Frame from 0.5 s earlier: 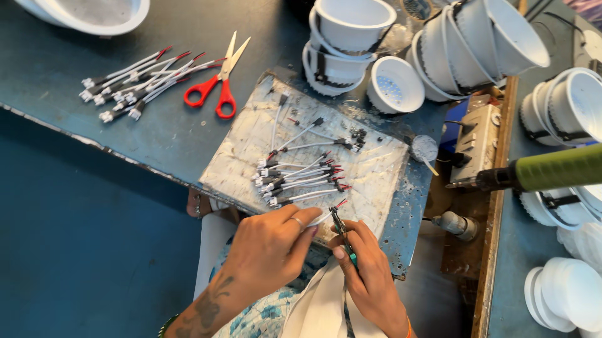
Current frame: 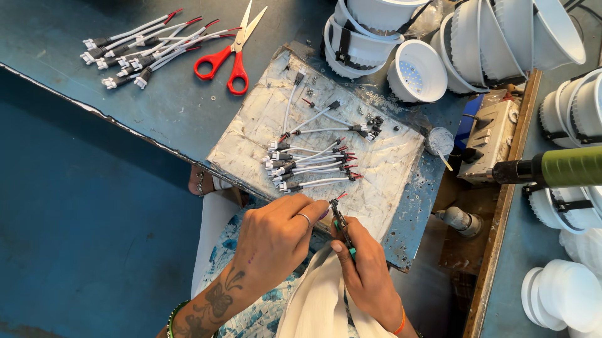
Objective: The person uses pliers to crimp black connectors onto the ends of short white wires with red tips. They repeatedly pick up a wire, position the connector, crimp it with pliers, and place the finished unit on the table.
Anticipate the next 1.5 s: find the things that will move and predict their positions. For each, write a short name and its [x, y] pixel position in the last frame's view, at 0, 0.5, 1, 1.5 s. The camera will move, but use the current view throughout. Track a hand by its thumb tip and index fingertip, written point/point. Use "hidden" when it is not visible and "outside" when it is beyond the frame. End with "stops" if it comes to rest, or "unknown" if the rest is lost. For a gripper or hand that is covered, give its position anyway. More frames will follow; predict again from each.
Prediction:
white wire with red tip and black connector: [325, 210] [323, 212] [319, 219] [309, 231]
left hand: [310, 221]/[322, 205] [308, 224]/[323, 209] [315, 217]/[327, 224] [316, 216]/[324, 236]

